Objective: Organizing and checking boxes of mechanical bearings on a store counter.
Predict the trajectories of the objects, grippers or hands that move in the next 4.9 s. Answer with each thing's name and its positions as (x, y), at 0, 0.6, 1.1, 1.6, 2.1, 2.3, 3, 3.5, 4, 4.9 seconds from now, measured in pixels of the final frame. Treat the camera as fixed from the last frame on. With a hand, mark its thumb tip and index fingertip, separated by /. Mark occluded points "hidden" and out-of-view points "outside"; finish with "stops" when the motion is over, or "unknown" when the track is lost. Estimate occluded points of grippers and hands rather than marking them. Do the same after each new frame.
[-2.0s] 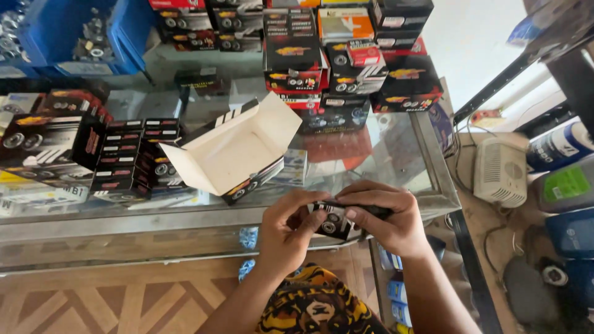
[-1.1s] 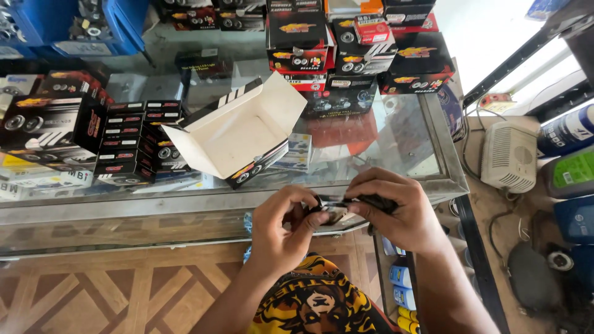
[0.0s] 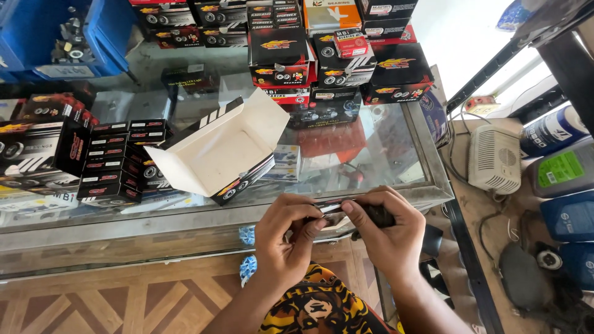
dark crumpled rag: (379, 216) (379, 208) (377, 220) (381, 221) (386, 226) (387, 224) (374, 232) (347, 242) (367, 240) (351, 223)
small black bearing box: (332, 215) (332, 209) (335, 211) (337, 220) (339, 218) (341, 219) (336, 224) (317, 234) (334, 241) (313, 243)
left hand: (323, 221)/(320, 217) (326, 220)/(317, 214) (323, 223)/(315, 215) (323, 224)/(331, 212) (322, 222)/(331, 209) (321, 221)/(330, 206) (326, 222)/(329, 212) (300, 225)/(306, 223) (320, 231)/(324, 219) (306, 232)/(299, 223)
right hand: (347, 206)/(353, 205) (351, 201)/(356, 201) (351, 209)/(356, 215) (352, 221)/(370, 224) (355, 219)/(366, 226) (359, 218)/(363, 223) (345, 230)/(344, 210) (340, 236)/(344, 216) (347, 241)/(350, 228) (334, 224)/(331, 216)

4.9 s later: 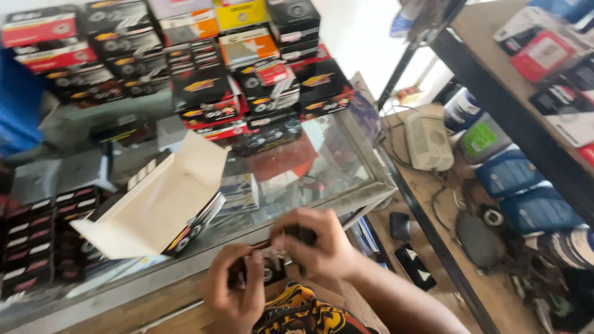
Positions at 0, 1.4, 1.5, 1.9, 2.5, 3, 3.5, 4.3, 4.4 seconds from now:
open bearing carton with white interior: (162, 204) (156, 199) (158, 204) (161, 197) (163, 186) (170, 203) (163, 199) stops
dark crumpled rag: (299, 236) (303, 169) stops
small black bearing box: (265, 266) (273, 202) (265, 207) (159, 208) (157, 198) (136, 199) hidden hidden hidden
pair of small black bearing boxes: (76, 204) (76, 204) (76, 204) (76, 204) (76, 204) (76, 204) (65, 216) outside (15, 192)
left hand: (258, 257)/(249, 250) (158, 229)/(123, 201) (162, 231)/(115, 200) (176, 242)/(113, 182) (166, 246)/(100, 178) (63, 282)/(39, 258) (25, 330)/(11, 327) (73, 269)/(69, 243) (83, 247)/(82, 221)
right hand: (278, 242)/(275, 236) (287, 210)/(282, 182) (280, 215)/(275, 187) (189, 212)/(160, 196) (180, 203)/(163, 190) (153, 229)/(156, 213) (92, 227)/(49, 204) (32, 194)/outside (70, 206)/outside

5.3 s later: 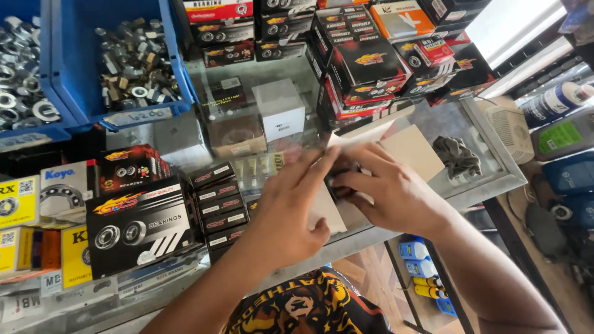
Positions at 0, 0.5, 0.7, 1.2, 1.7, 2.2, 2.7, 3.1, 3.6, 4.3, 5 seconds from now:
small black bearing box: hidden hidden hidden hidden (310, 274) (391, 243) (458, 217) (385, 212) (348, 207) (364, 216) (364, 216)
small black bearing box: (224, 258) (224, 258) (224, 258) (224, 258) (224, 258) (224, 258) (224, 258) (224, 258) (224, 258) (224, 258) (280, 283)
left hand: (325, 222)/(335, 149) (324, 221)/(329, 147) (322, 218)/(330, 155) (276, 235)/(271, 207) (317, 282)/(319, 247) (274, 291)/(289, 273) (269, 250)/(275, 245) (290, 228)/(289, 227) (293, 226)/(290, 231) (292, 233)/(288, 235) (285, 229)/(281, 232)
right hand: (353, 201)/(337, 181) (364, 197)/(359, 160) (361, 184)/(362, 164) (304, 317)/(291, 306) (359, 292)/(344, 268) (383, 261)/(381, 240) (434, 233)/(434, 211) (378, 218)/(367, 203) (353, 211)/(347, 195) (254, 273)/(245, 247) (312, 268)/(278, 256)

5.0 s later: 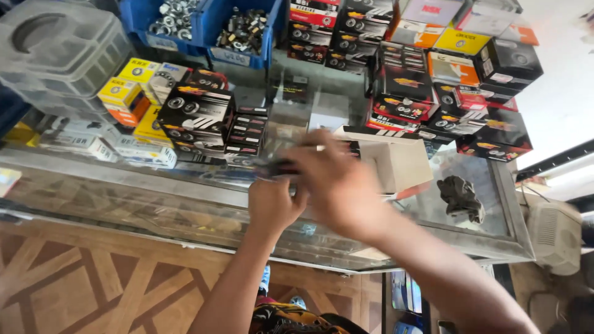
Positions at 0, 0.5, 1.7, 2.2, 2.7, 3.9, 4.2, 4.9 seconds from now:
small black bearing box: (277, 169) (395, 181) (359, 189) (346, 187) stops
small black bearing box: (242, 149) (242, 149) (242, 149) (242, 149) (242, 149) (380, 144) (378, 145) (382, 152)
left hand: (297, 192)/(293, 193) (307, 186)/(305, 183) (303, 182)/(299, 182) (317, 187)/(312, 182) (282, 178)/(265, 166) (391, 158)/(368, 139) (369, 153)/(361, 138) (375, 146)/(383, 139)
right hand: (299, 170)/(283, 152) (407, 187)/(399, 170) (361, 198)/(363, 185) (360, 221)/(357, 179) (388, 238)/(392, 222) (444, 211)/(447, 210) stops

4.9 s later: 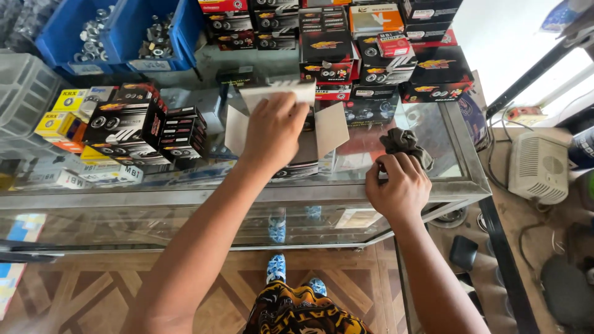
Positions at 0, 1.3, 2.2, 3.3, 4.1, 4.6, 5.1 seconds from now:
small black bearing box: (304, 121) (288, 128) stops
small black bearing box: (181, 111) (184, 113) (165, 74) (299, 131) (291, 133) stops
left hand: (297, 116)/(299, 107) (193, 107)/(194, 110) (158, 84)/(158, 62) (290, 134)/(297, 124) (166, 130)/(177, 123) unknown

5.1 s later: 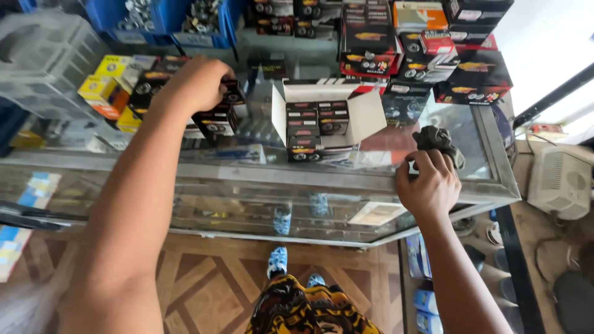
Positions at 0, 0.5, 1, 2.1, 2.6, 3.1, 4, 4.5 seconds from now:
small black bearing box: (230, 92) (333, 128) stops
small black bearing box: (214, 110) (214, 110) (214, 110) (214, 110) (224, 116) (230, 140) (326, 195) (328, 136)
small black bearing box: (215, 122) (215, 122) (215, 122) (215, 122) (222, 131) (227, 154) (307, 219) (231, 174)
left hand: (216, 91)/(230, 83) (306, 131)/(316, 112) (323, 121)/(336, 112) (205, 104)/(211, 97) (213, 129)/(211, 118) (232, 163)/(225, 129) (292, 209)/(309, 179) (224, 176)/(235, 156)
right hand: (409, 165)/(410, 162) (409, 167)/(414, 163) (412, 170)/(415, 166) (405, 170)/(408, 166) (407, 169)/(411, 164) (410, 170)/(414, 166) (334, 208)/(330, 171) (346, 144)/(322, 126)

